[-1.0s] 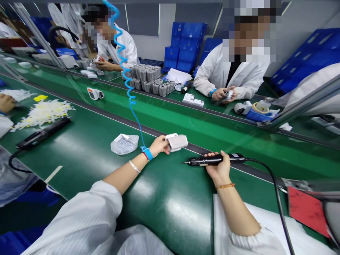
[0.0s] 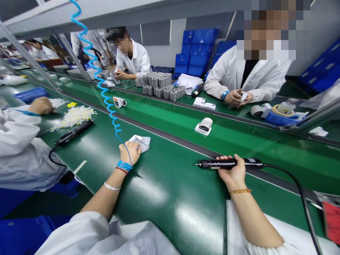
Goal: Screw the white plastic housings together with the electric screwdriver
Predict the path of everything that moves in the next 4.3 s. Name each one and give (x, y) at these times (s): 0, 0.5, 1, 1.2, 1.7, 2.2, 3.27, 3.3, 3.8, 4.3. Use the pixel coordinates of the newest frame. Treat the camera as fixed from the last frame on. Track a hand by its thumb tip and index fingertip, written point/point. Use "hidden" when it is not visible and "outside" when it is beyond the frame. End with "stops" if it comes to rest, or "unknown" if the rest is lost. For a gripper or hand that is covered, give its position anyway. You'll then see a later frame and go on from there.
white housing with grey cuff: (120, 102) (120, 102) (120, 102) (120, 102) (120, 102) (120, 102) (120, 102) (120, 102) (120, 102) (159, 110)
left hand: (141, 146)/(139, 146) (138, 144)/(139, 144) (193, 168)/(188, 167) (192, 167)/(187, 166) (193, 167)/(188, 165) (194, 166)/(189, 165) (189, 168)/(191, 154) (189, 168)/(191, 154) (189, 167)/(191, 154) (168, 116)/(162, 107)

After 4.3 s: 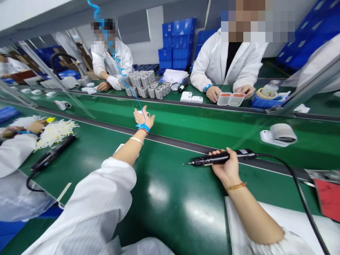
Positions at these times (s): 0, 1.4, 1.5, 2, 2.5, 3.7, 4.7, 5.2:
black electric screwdriver: (222, 158) (262, 173) (251, 176) (241, 176) (238, 178) (219, 160) (224, 158) (225, 159)
white housing with grey cuff: (140, 115) (173, 188) (174, 188) (177, 188) (176, 188) (194, 180) (184, 126) (184, 126)
left hand: (155, 118)/(147, 110) (183, 189)/(188, 175) (184, 191)/(189, 180) (186, 192)/(189, 183) (185, 192)/(191, 183) (178, 169)/(173, 168) (133, 153)/(134, 152) (129, 154)/(127, 155)
right hand: (226, 148)/(224, 152) (285, 162)/(261, 151) (273, 169)/(250, 155) (245, 173)/(233, 159) (242, 177)/(231, 166) (231, 151)/(228, 154) (228, 149)/(229, 152) (227, 150)/(226, 153)

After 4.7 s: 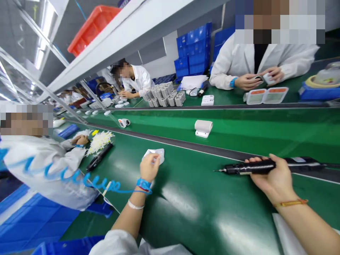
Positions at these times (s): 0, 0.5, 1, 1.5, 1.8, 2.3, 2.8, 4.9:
white housing with grey cuff: (124, 123) (124, 123) (124, 123) (124, 123) (124, 123) (124, 123) (124, 123) (166, 124)
left hand: (159, 157)/(160, 157) (155, 159)/(154, 160) (157, 157)/(157, 158) (208, 173)/(206, 175) (209, 172)/(205, 174) (213, 176)/(209, 177) (212, 176)/(208, 176) (167, 124)/(161, 120)
right hand: (270, 155)/(271, 159) (268, 157)/(268, 160) (268, 157)/(267, 160) (270, 156)/(268, 160) (273, 156)/(271, 161) (268, 158)/(265, 161) stops

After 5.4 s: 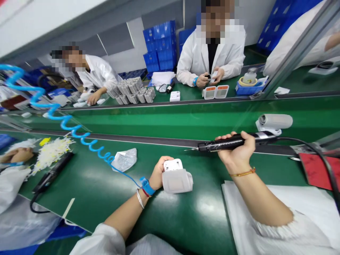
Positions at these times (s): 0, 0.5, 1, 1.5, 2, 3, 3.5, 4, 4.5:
black electric screwdriver: (234, 142) (242, 155) (232, 151) (232, 152) (237, 148) (213, 151) (212, 151) stops
white housing with grey cuff: (176, 177) (178, 174) (180, 171) (179, 173) (184, 178) (202, 116) stops
left hand: (177, 173)/(173, 161) (185, 185)/(190, 176) (186, 186)/(190, 178) (188, 186)/(192, 178) (186, 184)/(189, 176) (170, 139)/(169, 135) (176, 145)/(176, 141) (127, 162)/(123, 161) (123, 161)/(121, 162)
right hand: (242, 133)/(236, 135) (256, 152)/(239, 141) (221, 156)/(216, 146) (220, 156)/(216, 150) (223, 147)/(218, 142) (215, 141)/(214, 144) stops

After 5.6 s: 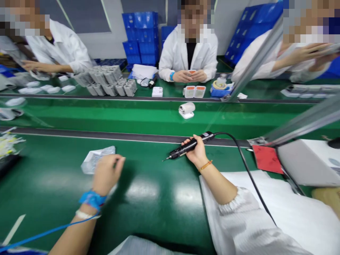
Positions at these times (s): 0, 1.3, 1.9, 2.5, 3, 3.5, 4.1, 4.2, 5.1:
left hand: (124, 160)/(122, 161) (163, 162)/(160, 163) (154, 153)/(153, 144) (220, 219)/(219, 191) (217, 208)/(218, 190) (214, 203)/(214, 181) (214, 201)/(216, 184) (216, 204)/(214, 179) (214, 219)/(218, 215)

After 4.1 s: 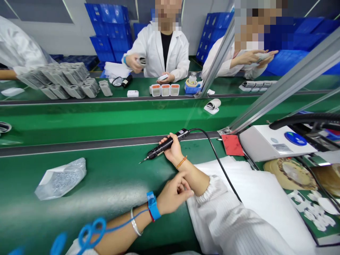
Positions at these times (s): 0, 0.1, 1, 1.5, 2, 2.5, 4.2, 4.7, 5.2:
white housing with grey cuff: (4, 128) (4, 128) (4, 128) (4, 128) (4, 128) (4, 128) (4, 128) (63, 126) (78, 119)
left hand: (192, 193)/(193, 177) (194, 196)/(192, 172) (193, 211)/(196, 206) (110, 149)/(109, 144) (115, 150)/(116, 145) (115, 149)/(116, 145) (95, 135)/(89, 130) (83, 124)/(68, 118) (91, 120)/(82, 115)

